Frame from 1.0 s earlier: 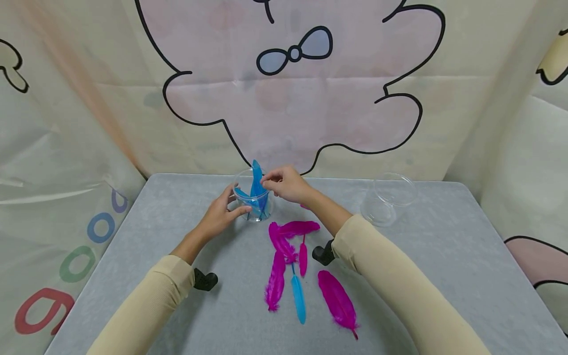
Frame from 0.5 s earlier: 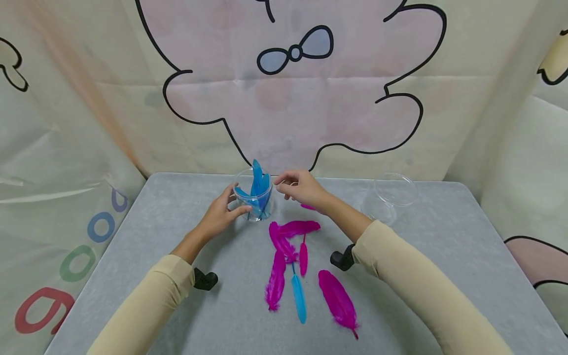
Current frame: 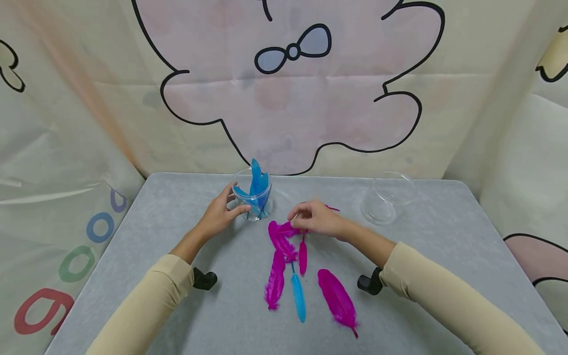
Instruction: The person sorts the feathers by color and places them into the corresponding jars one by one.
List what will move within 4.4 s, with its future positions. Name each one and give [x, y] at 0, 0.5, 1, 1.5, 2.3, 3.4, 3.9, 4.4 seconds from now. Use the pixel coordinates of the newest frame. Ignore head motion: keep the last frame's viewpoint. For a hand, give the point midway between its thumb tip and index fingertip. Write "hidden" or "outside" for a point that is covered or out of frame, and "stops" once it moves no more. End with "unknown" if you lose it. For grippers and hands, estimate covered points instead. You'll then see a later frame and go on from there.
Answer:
small blue feather: [298, 295] [298, 295] [298, 295] [298, 295] [301, 295] [304, 292] [305, 283] [301, 266]
right hand: [294, 224] [295, 253] [298, 271] [299, 277] [301, 276] [302, 276] [303, 267] [299, 250]

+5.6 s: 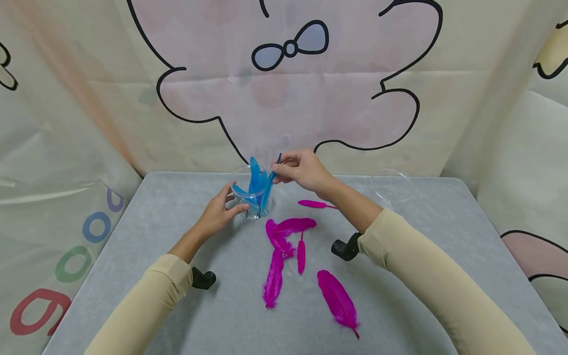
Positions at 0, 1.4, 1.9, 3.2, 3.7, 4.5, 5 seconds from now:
right hand: [275, 169] [266, 171] [264, 179] [287, 176] [355, 156] [407, 170] [403, 179]

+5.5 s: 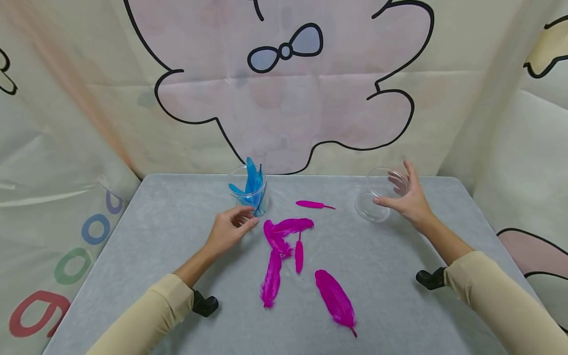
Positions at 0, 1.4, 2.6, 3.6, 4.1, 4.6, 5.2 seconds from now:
curved magenta feather: [294, 225] [293, 225] [303, 212] [342, 171] [366, 168] [377, 175] [383, 187]
left hand: [260, 216] [278, 228] [287, 209] [326, 168] [351, 164] [366, 168] [382, 175]

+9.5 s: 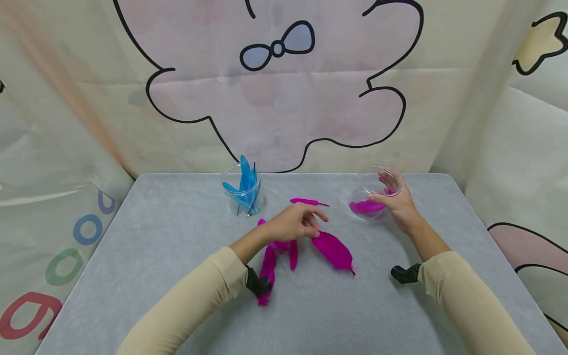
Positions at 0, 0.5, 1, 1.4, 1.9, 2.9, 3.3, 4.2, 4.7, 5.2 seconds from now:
large broad magenta feather: [334, 250] [340, 216] [349, 181] [360, 170] [368, 170] [374, 188] [365, 193] stops
left hand: [328, 230] [331, 199] [337, 166] [348, 156] [360, 156] [373, 171] [361, 180] [304, 224] [294, 242] [292, 249]

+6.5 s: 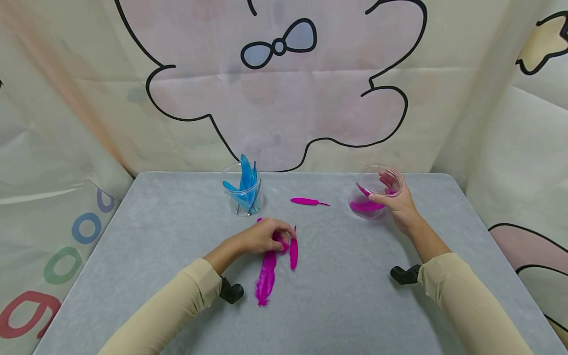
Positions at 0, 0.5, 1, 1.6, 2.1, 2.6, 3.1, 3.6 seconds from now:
fluffy magenta feather: [278, 238] [284, 221] [292, 205] [311, 193] [333, 185] [354, 170] [365, 171] [367, 172]
left hand: [294, 245] [301, 221] [310, 197] [330, 171] [341, 159] [347, 147] [354, 149] [358, 153]

